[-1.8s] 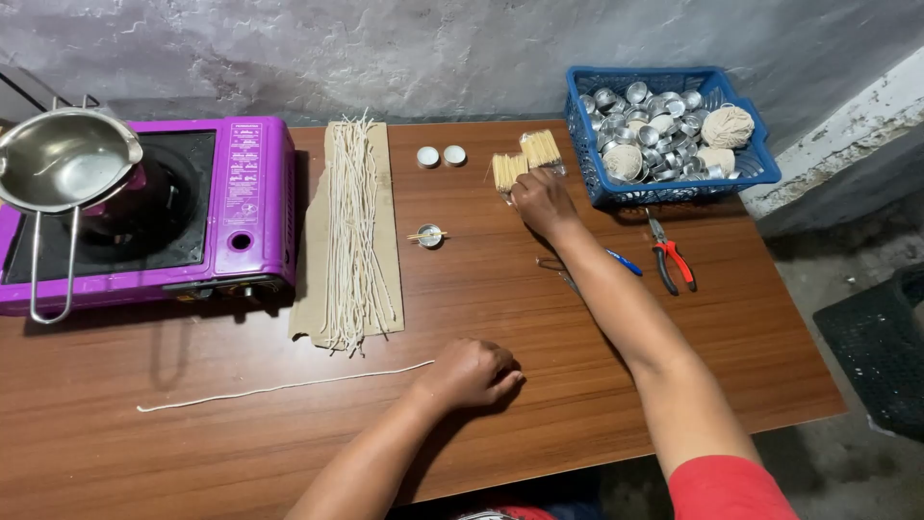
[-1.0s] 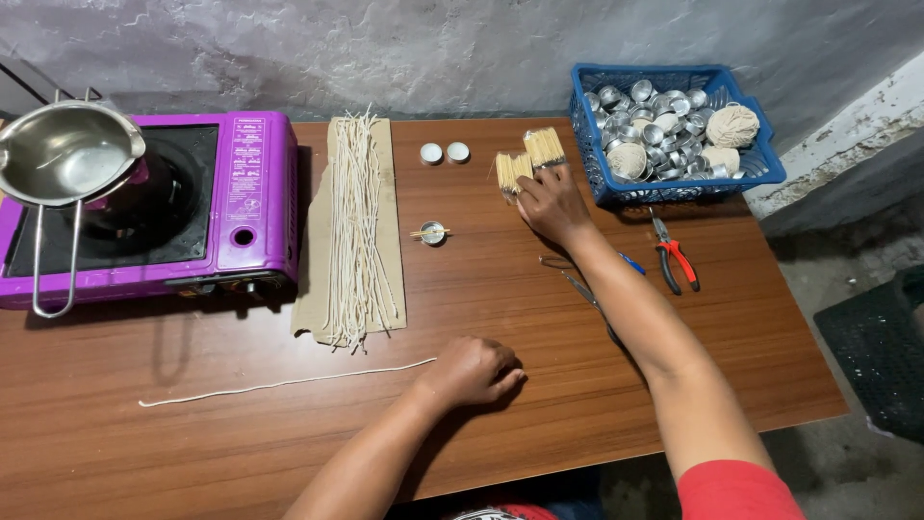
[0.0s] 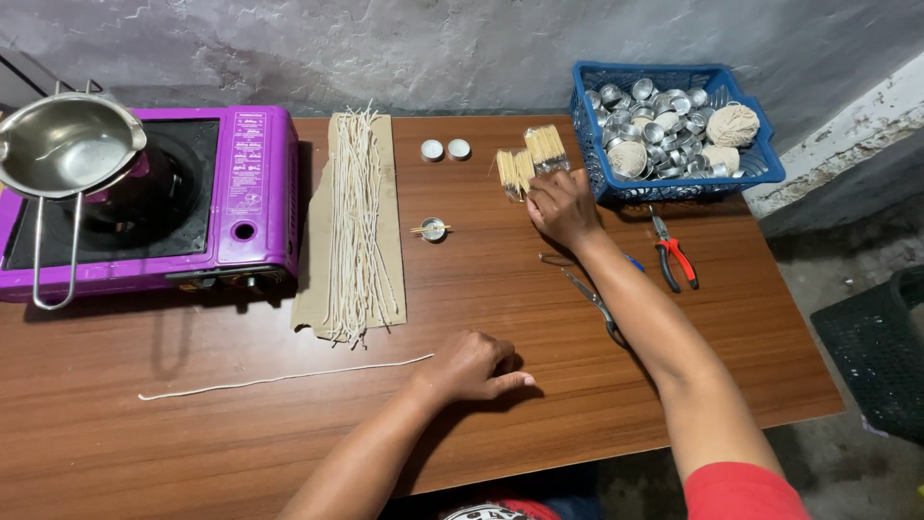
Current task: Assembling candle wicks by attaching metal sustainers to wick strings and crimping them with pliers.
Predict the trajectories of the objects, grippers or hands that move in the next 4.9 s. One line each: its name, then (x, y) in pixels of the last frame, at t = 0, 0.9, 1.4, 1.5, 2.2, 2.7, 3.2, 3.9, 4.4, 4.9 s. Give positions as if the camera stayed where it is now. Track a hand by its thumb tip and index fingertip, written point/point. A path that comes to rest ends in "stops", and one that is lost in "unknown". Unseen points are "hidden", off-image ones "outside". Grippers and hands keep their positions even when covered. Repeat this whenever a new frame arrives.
pair of wooden toothpicks: (528, 185) (531, 189) (527, 206) (514, 234) (484, 292) (482, 293) (482, 297) (481, 292) (483, 291) (475, 298)
left hand: (533, 383)/(504, 371) (531, 382)/(503, 371) (511, 331)/(509, 321) (491, 309)/(489, 291) (471, 298)/(474, 287) (471, 306)/(472, 296) (470, 300)/(473, 290) (469, 299)/(469, 278) (476, 303)/(479, 293) (469, 301)/(468, 296)
right hand: (528, 193)/(532, 197) (539, 193)/(546, 194) (553, 203)/(547, 207) (535, 228)/(530, 230) (494, 287)/(491, 287) (496, 292)/(489, 282) (493, 296)/(487, 291) (497, 290)/(492, 290) (493, 291)/(488, 290) (490, 299)/(484, 290)

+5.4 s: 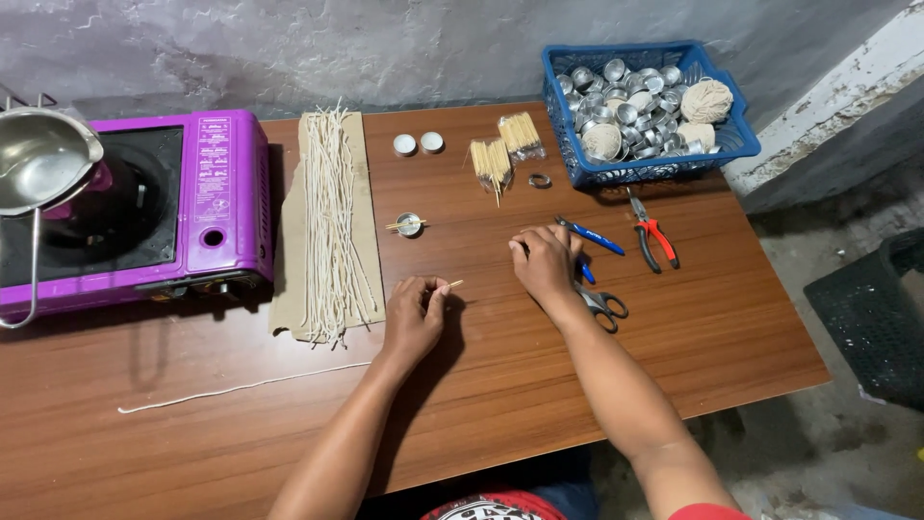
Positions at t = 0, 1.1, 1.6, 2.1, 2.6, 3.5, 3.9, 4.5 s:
pair of wooden toothpicks: (446, 286) (449, 283) (452, 283) (452, 284) (454, 285) (458, 289) (464, 302) (468, 313)
left hand: (446, 289)/(445, 288) (453, 284)/(453, 282) (453, 285)/(451, 281) (459, 287)/(460, 284) (459, 286)/(459, 283) (460, 292)/(462, 290) (462, 306)/(465, 305) (461, 318)/(461, 316)
right hand: (514, 246)/(516, 241) (462, 287)/(458, 283) (463, 290)/(460, 279) (462, 290)/(460, 278) (460, 293)/(459, 284) (462, 295)/(463, 287) (466, 299)/(462, 299) (466, 304)/(468, 304)

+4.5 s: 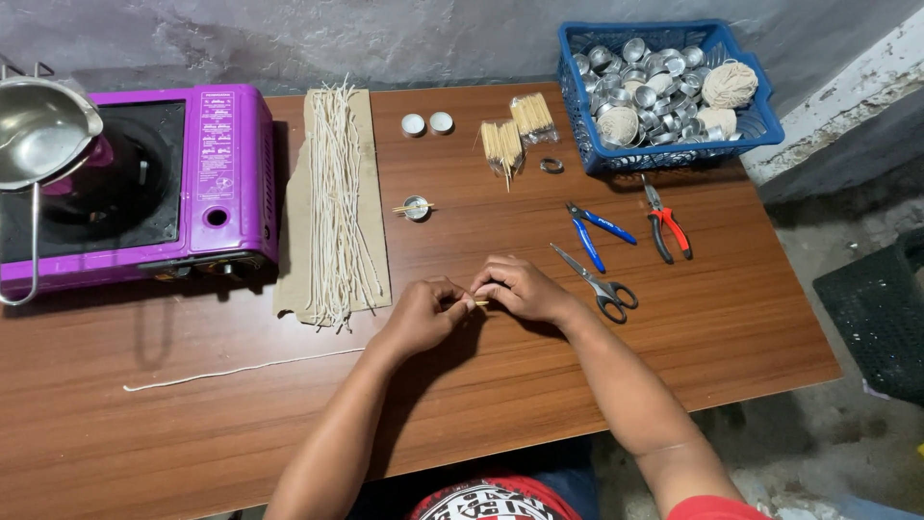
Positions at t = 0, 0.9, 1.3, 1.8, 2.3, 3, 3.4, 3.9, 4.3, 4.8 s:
pair of wooden toothpicks: (475, 300) (460, 271) (462, 276) (464, 280) (465, 285) (465, 293) (458, 275) stops
left hand: (468, 305)/(468, 302) (455, 272)/(458, 270) (462, 282)/(462, 280) (465, 287)/(467, 283) (463, 292)/(465, 290) (461, 299)/(461, 295) (453, 276)/(454, 273) stops
right hand: (474, 291)/(475, 290) (466, 276)/(463, 274) (469, 279)/(467, 279) (469, 278)/(467, 277) (470, 283)/(467, 282) (467, 291)/(471, 286) (464, 282)/(468, 280) stops

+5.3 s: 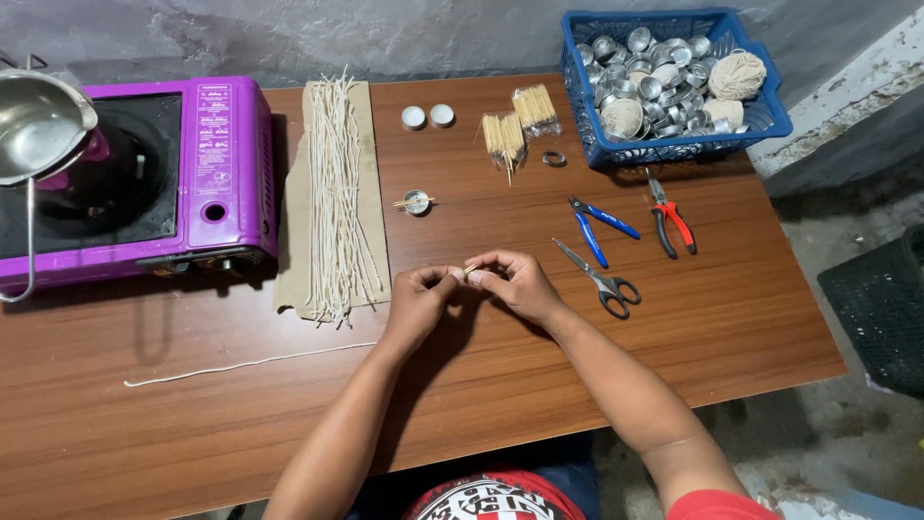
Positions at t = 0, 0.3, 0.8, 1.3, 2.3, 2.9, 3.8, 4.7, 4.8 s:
right hand: (471, 279)/(466, 265) (470, 278)/(464, 268) (472, 274)/(464, 270) (474, 270)/(466, 271) (475, 270)/(470, 276) (471, 274)/(469, 277) (470, 283)/(468, 283) (480, 267)/(476, 270) (478, 269)/(474, 273)

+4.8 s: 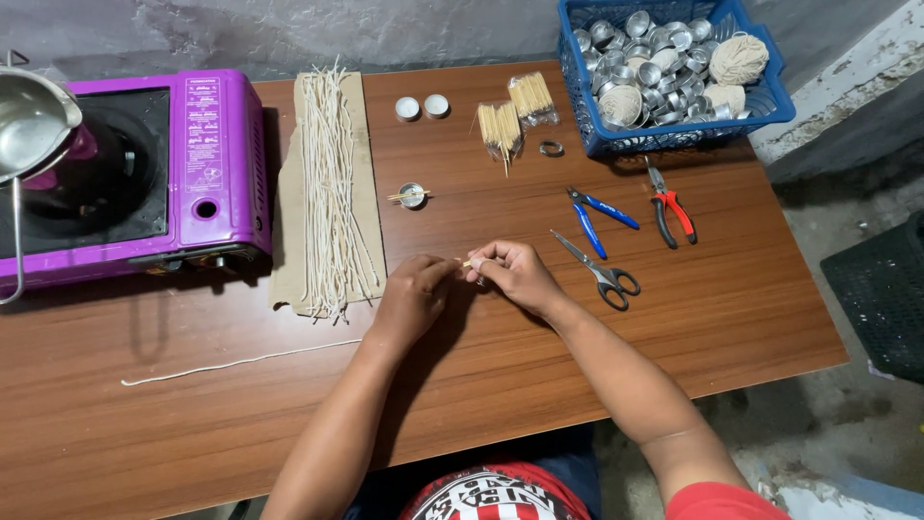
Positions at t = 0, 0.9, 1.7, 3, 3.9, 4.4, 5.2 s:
pair of wooden toothpicks: (465, 263) (466, 265) (469, 261) (459, 262) (457, 261) (456, 260) (444, 249)
thin bent wire loop: (479, 279) (481, 286) (476, 281) (486, 257) (484, 254) (483, 253) (472, 242)
blue-handled wire cutters: (593, 212) (593, 212) (593, 212) (583, 206) (597, 211) (605, 201) (487, 296)
left hand: (453, 274)/(460, 266) (446, 281)/(461, 275) (457, 273)/(464, 264) (457, 269)/(458, 255) (457, 266)/(455, 254) (454, 266)/(454, 254) (446, 257)/(444, 245)
right hand: (475, 262)/(471, 267) (475, 273)/(472, 274) (475, 270)/(470, 263) (560, 223)/(573, 211) (588, 226)/(603, 233) (604, 217)/(618, 220) (496, 280)/(492, 292)

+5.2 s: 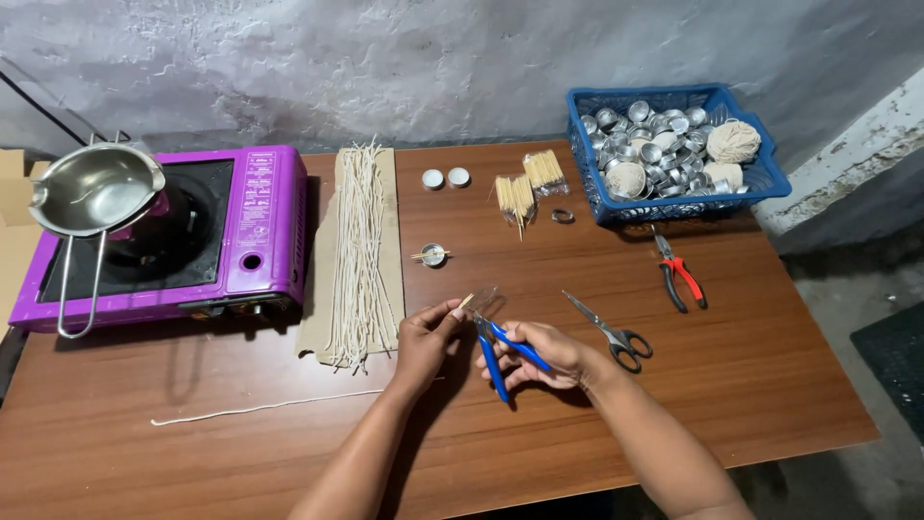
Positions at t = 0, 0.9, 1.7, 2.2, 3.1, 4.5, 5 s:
right hand: (508, 335)/(505, 347) (492, 328)/(497, 346) (488, 327)/(491, 345) (488, 326)/(490, 345) (485, 323)/(487, 344) (493, 317)/(492, 342) (491, 316)/(492, 342)

